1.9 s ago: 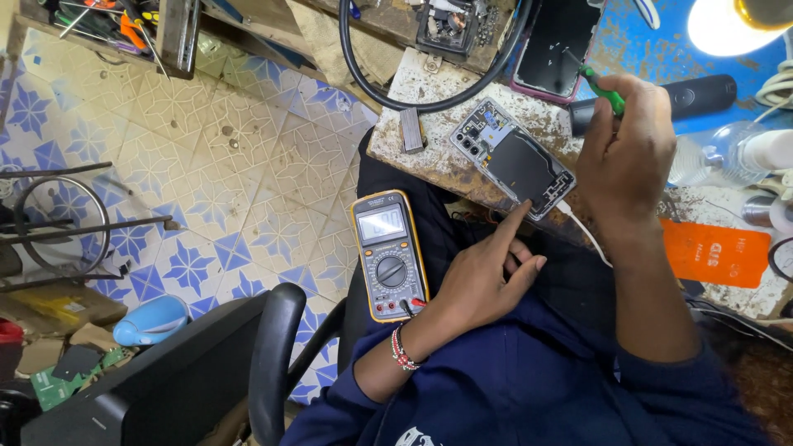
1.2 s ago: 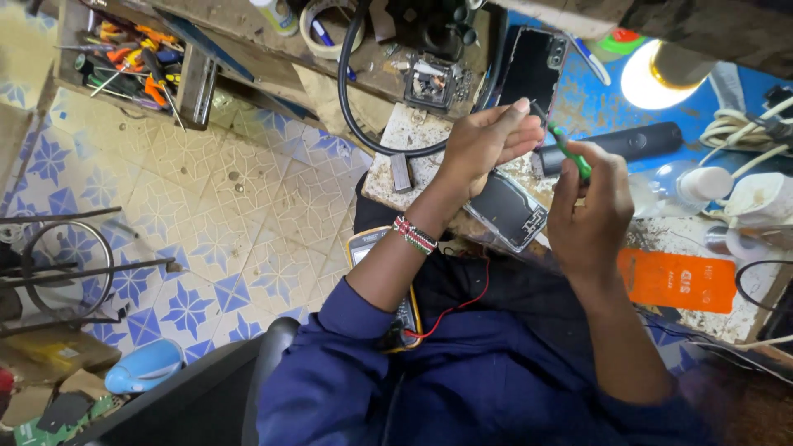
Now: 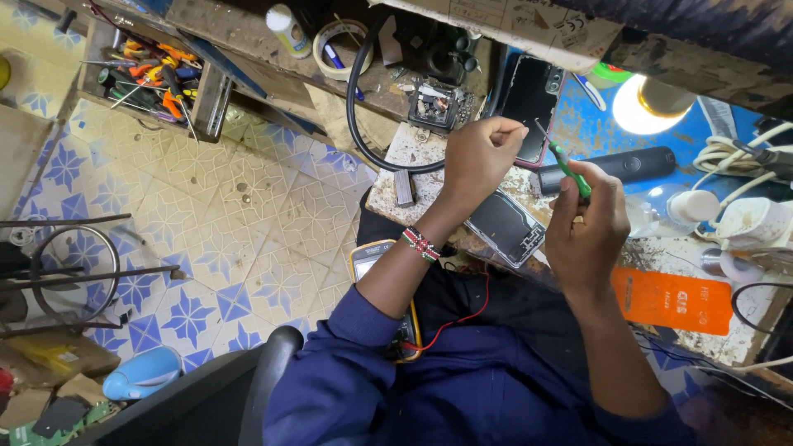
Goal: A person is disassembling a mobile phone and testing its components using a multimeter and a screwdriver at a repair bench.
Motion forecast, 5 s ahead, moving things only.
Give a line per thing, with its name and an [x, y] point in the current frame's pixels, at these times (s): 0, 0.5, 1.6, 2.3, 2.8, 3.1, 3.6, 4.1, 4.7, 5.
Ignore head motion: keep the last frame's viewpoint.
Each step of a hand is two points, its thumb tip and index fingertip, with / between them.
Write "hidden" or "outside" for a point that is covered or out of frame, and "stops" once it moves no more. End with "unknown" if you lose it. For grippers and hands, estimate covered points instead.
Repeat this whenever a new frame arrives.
green-handled screwdriver: [564, 162] [578, 182] [540, 268] [577, 262] [575, 255] [563, 253] [556, 250] stops
left hand: [525, 134]/[524, 130] [512, 126]/[523, 127] [478, 227]/[492, 225] [500, 275]/[512, 265] [492, 277]/[500, 253] stops
right hand: [575, 184]/[575, 164] [590, 193]/[591, 183] [559, 282]/[556, 267] [600, 265]/[602, 263] [582, 264]/[586, 250] [567, 263]/[571, 252] [560, 269]/[558, 245] [547, 255]/[607, 261] [554, 270]/[560, 235] [561, 268]/[557, 242]

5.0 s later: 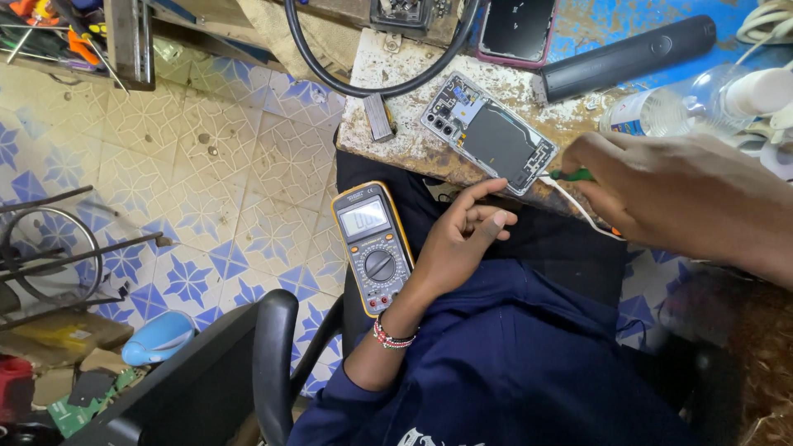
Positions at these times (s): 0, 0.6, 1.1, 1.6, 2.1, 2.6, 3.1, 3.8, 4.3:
green-handled screwdriver: [574, 175] [568, 185] [589, 108] [564, 41] [569, 62] [540, 191] [540, 198] [534, 209] [533, 211]
left hand: [500, 215]/[504, 183] [505, 215]/[507, 187] [504, 214]/[508, 186] [490, 218]/[498, 195] [487, 209]/[503, 196] [437, 172]/[481, 161] [448, 178]/[473, 172] [455, 179]/[475, 173] [459, 182]/[478, 174]
right hand: [583, 198]/[577, 165] [584, 213]/[576, 189] [601, 140]/[589, 106] [575, 64]/[565, 42] [581, 77]/[577, 62] [548, 202]/[569, 187] [552, 212]/[573, 195] [545, 221]/[562, 212] [548, 216]/[558, 202]

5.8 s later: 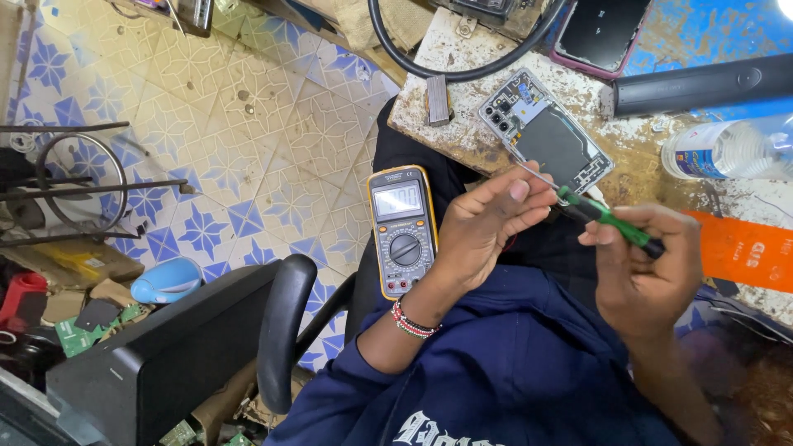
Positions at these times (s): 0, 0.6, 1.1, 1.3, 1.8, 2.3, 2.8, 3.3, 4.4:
green-handled screwdriver: [590, 208] [666, 169] [657, 164] [652, 163] [638, 154] [642, 151] [631, 155] [632, 154] [568, 216]
left hand: [522, 187]/[536, 169] [547, 226]/[570, 226] [539, 218]/[566, 225] [538, 217]/[565, 224] [538, 217]/[564, 222] [563, 244]/[569, 187] [571, 268]/[569, 188] [575, 276]/[571, 190] [565, 259]/[570, 193]
right hand: [606, 223]/[626, 216] [677, 180]/[696, 160] [669, 176]/[683, 158] [658, 181]/[670, 153] [639, 147]/[700, 137] [661, 163]/[660, 137] [644, 151]/[707, 170] [639, 160]/[680, 149] [583, 238]/[584, 203]

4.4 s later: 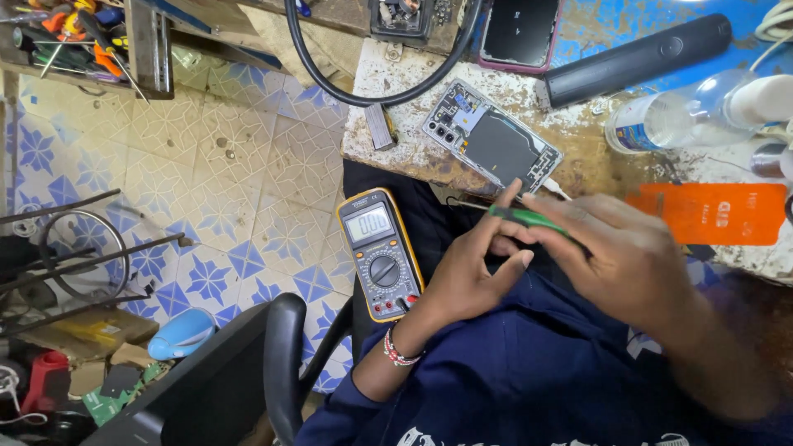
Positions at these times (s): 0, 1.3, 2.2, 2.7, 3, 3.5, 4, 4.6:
green-handled screwdriver: [518, 216] [448, 239] stops
silver smartphone with back cover removed: [492, 140] [482, 148] [503, 120] stops
left hand: [529, 256]/[523, 190] [441, 213]/[476, 230] [442, 213]/[475, 230] [440, 213]/[474, 231] [441, 212]/[474, 230] [441, 214]/[473, 231] [443, 213]/[475, 231] [447, 212]/[480, 228]
right hand: [537, 234]/[530, 201] [506, 185]/[496, 126] [536, 142]/[521, 107] [535, 149]/[521, 105] [537, 154]/[523, 104] [534, 152]/[528, 106] stops

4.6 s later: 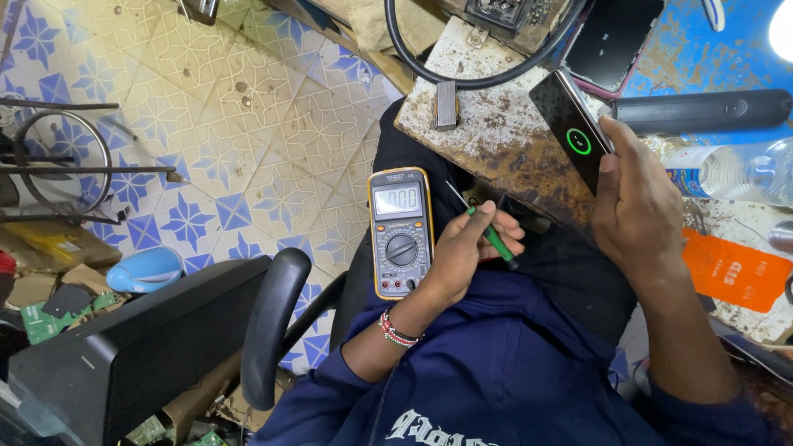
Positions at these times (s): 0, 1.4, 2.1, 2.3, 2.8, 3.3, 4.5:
green-handled screwdriver: [486, 228] [481, 231] [478, 226] [497, 223] [522, 233] [550, 215] [641, 99]
silver smartphone with back cover removed: [574, 129] [539, 165] [564, 177] stops
left hand: [489, 205]/[515, 228] [484, 203]/[509, 198] [481, 200]/[513, 199] [479, 197]/[524, 195] [472, 194]/[520, 203] [478, 198]/[510, 200] [473, 199]/[500, 199]
right hand: [607, 161]/[606, 122] [530, 200]/[541, 179] [548, 221]/[564, 192] [519, 258]/[528, 217] [536, 253]/[530, 229] [577, 226]/[568, 209] [649, 107]/[650, 89]

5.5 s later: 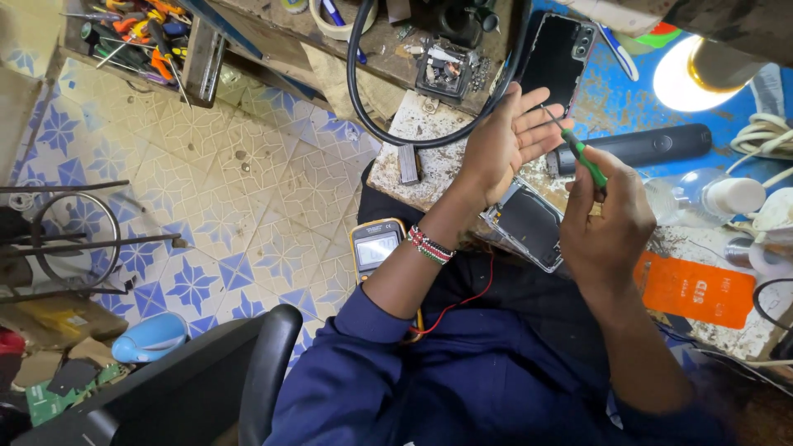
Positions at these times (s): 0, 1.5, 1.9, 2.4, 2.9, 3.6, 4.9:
green-handled screwdriver: [579, 150] [538, 270] [541, 276] [541, 276] [533, 258] [525, 252] [589, 237]
left hand: [513, 87]/[548, 92] [464, 219]/[487, 214] [469, 223]/[494, 217] [473, 223]/[495, 218] [479, 223]/[493, 213] [479, 219]/[492, 209] [446, 224]/[456, 227]
right hand: [585, 169]/[588, 153] [554, 286]/[561, 271] [558, 293]/[565, 278] [554, 289]/[565, 277] [557, 277]/[553, 260] [549, 272]/[542, 255] [607, 245]/[609, 234]

